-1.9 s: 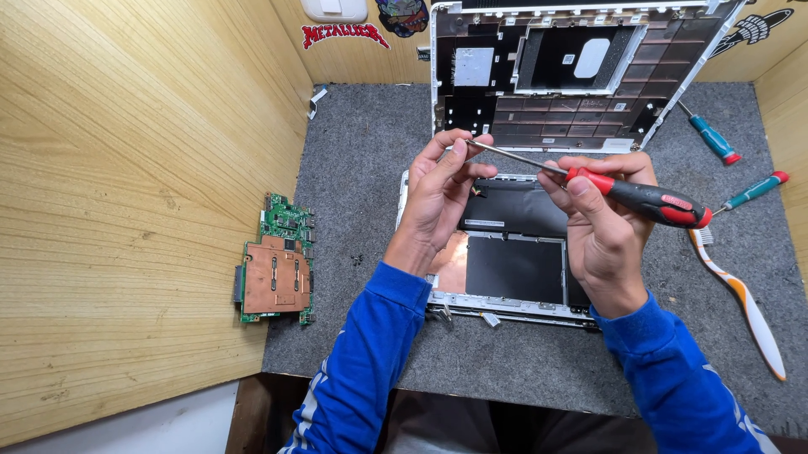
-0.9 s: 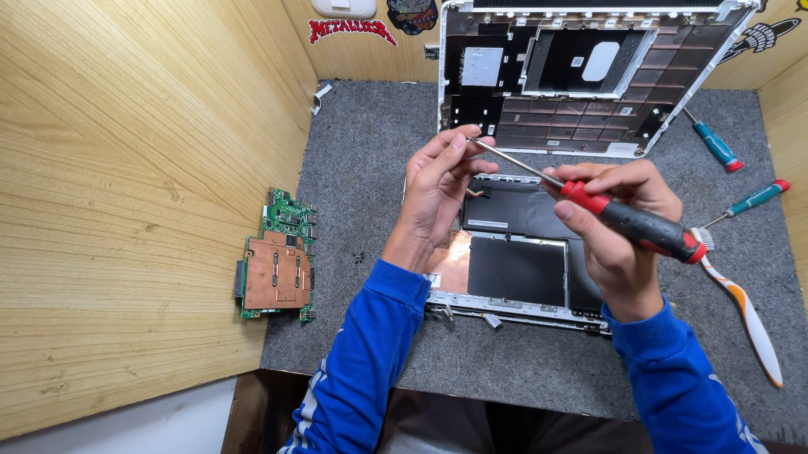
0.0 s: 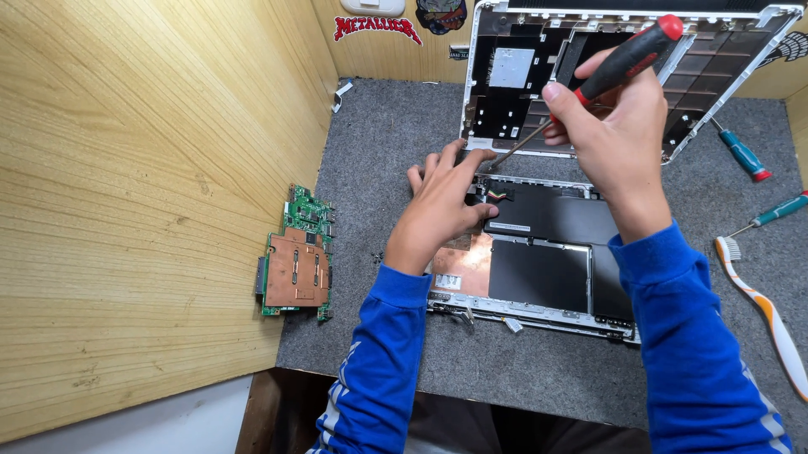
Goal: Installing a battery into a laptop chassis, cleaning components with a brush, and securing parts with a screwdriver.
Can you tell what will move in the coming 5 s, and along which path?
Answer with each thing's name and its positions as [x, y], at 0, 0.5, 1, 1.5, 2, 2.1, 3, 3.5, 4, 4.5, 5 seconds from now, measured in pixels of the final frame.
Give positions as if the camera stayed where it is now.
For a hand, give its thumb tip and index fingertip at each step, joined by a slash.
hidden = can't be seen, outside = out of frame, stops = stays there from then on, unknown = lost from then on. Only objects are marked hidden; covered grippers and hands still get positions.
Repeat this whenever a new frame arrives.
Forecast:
red and black screwdriver: [593, 88] [595, 89] [605, 83] [618, 76] [616, 83] [620, 81] [575, 99] [563, 106] [597, 89] [612, 83] [624, 78]
tiny screw: [489, 169] [489, 167] [480, 148] [488, 149] [484, 144] [484, 143] [489, 175] [486, 178] [488, 167] [496, 159] [494, 153]
left hand: [494, 210]/[490, 157] [495, 186]/[488, 176] [485, 152]/[489, 153] [494, 157]/[490, 152] [493, 149]/[482, 147] [498, 153]/[485, 140] [495, 197]/[480, 167] [497, 196]/[481, 177] [482, 172]/[500, 156] [493, 163]/[499, 164] [495, 159]/[503, 156]
right hand: [551, 88]/[582, 76] [560, 81]/[583, 74] [571, 69]/[597, 65] [577, 67]/[604, 62] [567, 78]/[597, 71] [571, 75]/[601, 69] [533, 104]/[556, 94] [523, 111]/[544, 100] [560, 88]/[578, 76] [576, 78]/[593, 69] [589, 69]/[605, 66]

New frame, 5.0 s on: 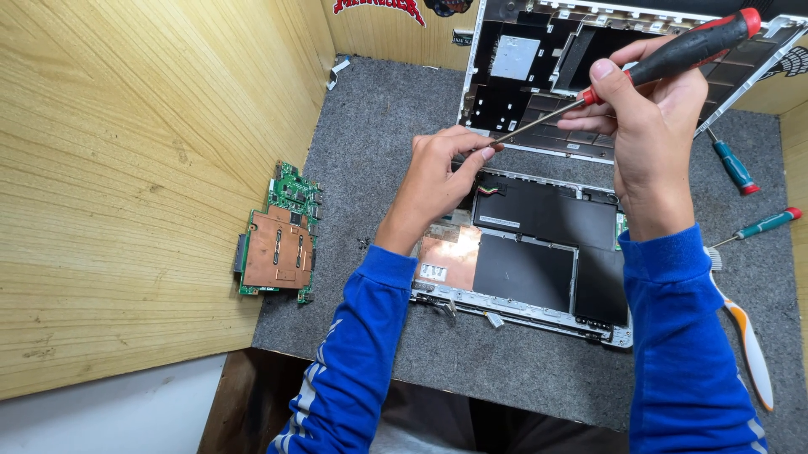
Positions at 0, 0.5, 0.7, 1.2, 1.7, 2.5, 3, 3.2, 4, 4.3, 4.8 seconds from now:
red and black screwdriver: [629, 77] [631, 81] [633, 77] [635, 84] [604, 98] [563, 103] [557, 106] [555, 107] [591, 90] [603, 85] [638, 72]
tiny screw: [490, 145] [485, 139] [486, 139] [485, 138] [486, 146] [480, 171] [480, 173] [480, 173] [483, 154] [485, 152] [489, 143]
left hand: [490, 152]/[498, 149] [487, 145]/[497, 138] [486, 145]/[499, 135] [485, 143]/[497, 133] [489, 156]/[492, 132] [484, 201]/[478, 165] [477, 190]/[468, 177] [477, 189]/[474, 170] [483, 158]/[483, 164] [486, 155]/[489, 157] [491, 148]/[502, 144]
right hand: [594, 65]/[611, 63] [583, 78]/[612, 66] [587, 71]/[614, 67] [583, 84]/[614, 75] [544, 98]/[577, 93] [518, 109]/[541, 97] [515, 113]/[536, 97] [513, 114]/[534, 97] [549, 86]/[572, 72] [560, 81]/[582, 66] [596, 63]/[621, 51]

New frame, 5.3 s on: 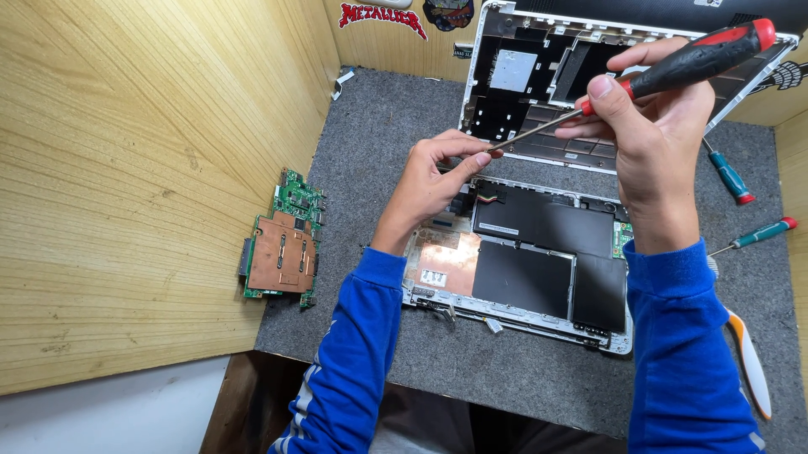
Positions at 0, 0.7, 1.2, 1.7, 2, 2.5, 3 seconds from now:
red and black screwdriver: [636, 86] [614, 115] [623, 95] [608, 99] [572, 111] [564, 114] [562, 114]
tiny screw: [489, 150] [480, 146] [493, 152] [490, 160] [480, 182] stops
left hand: [488, 157]/[497, 150] [482, 151]/[486, 141] [487, 159]/[494, 151] [483, 173]/[482, 146] [485, 200]/[481, 159] [485, 201]/[482, 174] [484, 200]/[481, 176]
right hand: [591, 77]/[615, 63] [560, 116]/[583, 110] [567, 96]/[595, 96] [558, 99]/[579, 99] [531, 112]/[550, 112] [523, 117]/[542, 115] [522, 119]/[537, 117]

